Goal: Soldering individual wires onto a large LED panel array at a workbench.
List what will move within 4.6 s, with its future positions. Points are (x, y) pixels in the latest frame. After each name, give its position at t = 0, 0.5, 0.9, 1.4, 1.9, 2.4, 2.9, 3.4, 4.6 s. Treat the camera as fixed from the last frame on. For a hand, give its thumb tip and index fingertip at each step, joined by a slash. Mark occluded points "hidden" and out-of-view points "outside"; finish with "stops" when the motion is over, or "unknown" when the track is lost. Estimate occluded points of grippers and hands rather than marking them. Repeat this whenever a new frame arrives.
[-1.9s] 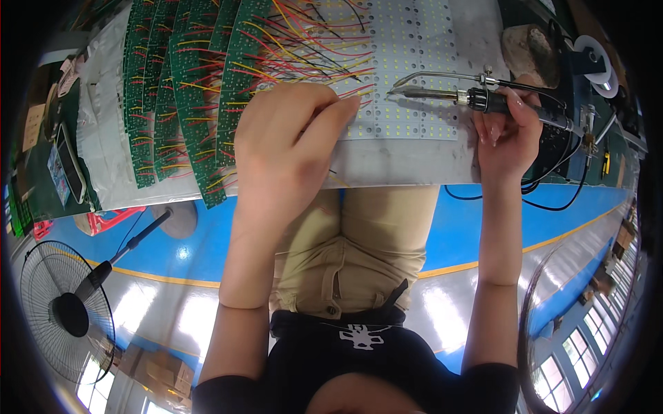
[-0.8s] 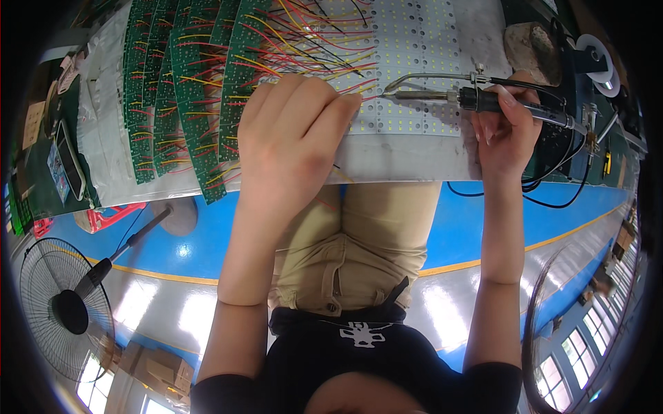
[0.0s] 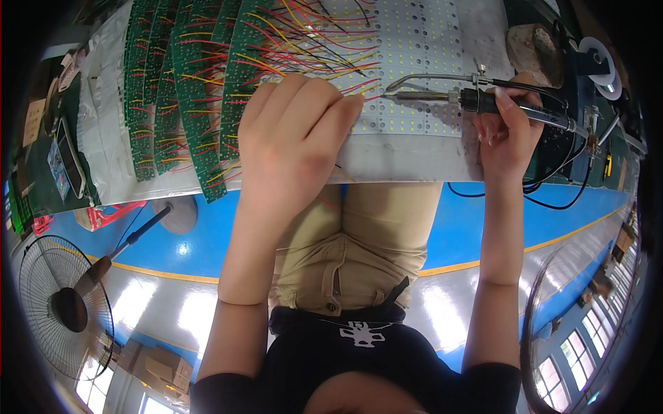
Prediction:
soldering iron with solder feeder: (479, 101) (490, 101) (497, 101) (484, 96) (477, 102) (477, 102) (476, 101) (478, 101) (490, 101)
yellow wire: (341, 96) (340, 95) (322, 95) stops
red wire: hidden hidden (309, 104) (309, 104) (362, 100) (363, 100) (364, 99) (363, 100) (324, 100)
left hand: (346, 118)/(348, 106) (341, 118)/(347, 106) (246, 134)/(250, 110) (253, 146)/(250, 126) (354, 104)/(354, 96) (354, 101)/(356, 96) (355, 101)/(356, 97) (353, 101)/(355, 96) (227, 156)/(223, 137)
right hand: (500, 92)/(503, 99) (519, 99)/(515, 94) (524, 101)/(514, 96) (512, 94)/(503, 90) (505, 93)/(500, 93) (499, 97)/(498, 99) (501, 93)/(502, 98) (504, 96)/(502, 95) (516, 101)/(510, 96)

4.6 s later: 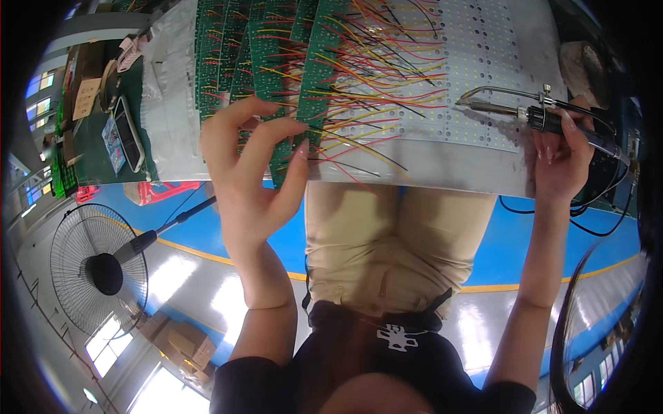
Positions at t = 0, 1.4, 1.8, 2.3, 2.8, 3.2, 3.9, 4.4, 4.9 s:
soldering iron with solder feeder: (543, 119) (537, 119) (534, 119) stops
yellow wire: (357, 144) (392, 139) (404, 114) (405, 115) (407, 115) (406, 117) stops
left hand: (299, 148)/(297, 130) (371, 141)/(377, 132) (394, 117)/(400, 115) (395, 122)/(400, 116) stops
right hand: (566, 121)/(561, 115) (561, 116)/(558, 112) (563, 115)/(555, 109) (553, 113)/(554, 117) (554, 116)/(549, 114) (556, 116)/(552, 117) (554, 117)/(552, 120) (549, 117)/(551, 117) (554, 113)/(555, 120)

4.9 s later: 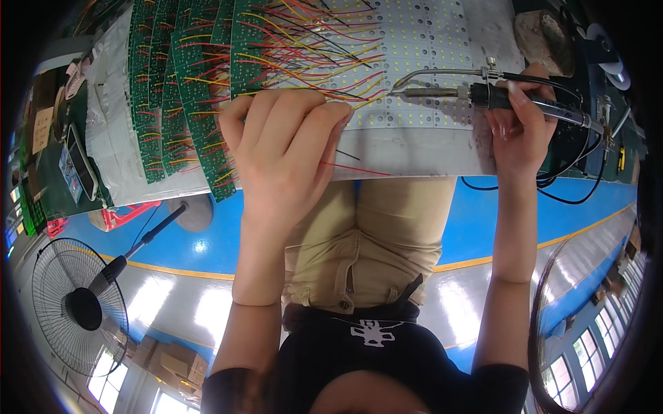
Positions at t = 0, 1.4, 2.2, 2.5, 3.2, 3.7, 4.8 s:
yellow wire: (348, 110) (347, 110) (327, 115) stops
red wire: (340, 166) (340, 166) (342, 169) (343, 170) (356, 117) (357, 116) (363, 112)
left hand: (335, 118)/(342, 110) (336, 116)/(342, 110) (370, 206)/(323, 180) (382, 188)/(341, 153) (347, 123)/(346, 115) (355, 118)/(353, 114) (356, 114)/(351, 114)

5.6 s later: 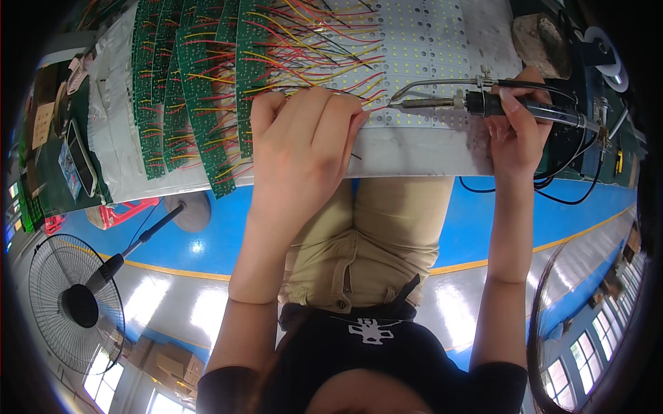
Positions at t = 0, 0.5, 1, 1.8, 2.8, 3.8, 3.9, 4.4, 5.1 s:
yellow wire: (327, 114) (327, 114) (327, 114) (327, 114) (327, 114) (354, 106) (354, 105) (366, 101) (368, 101)

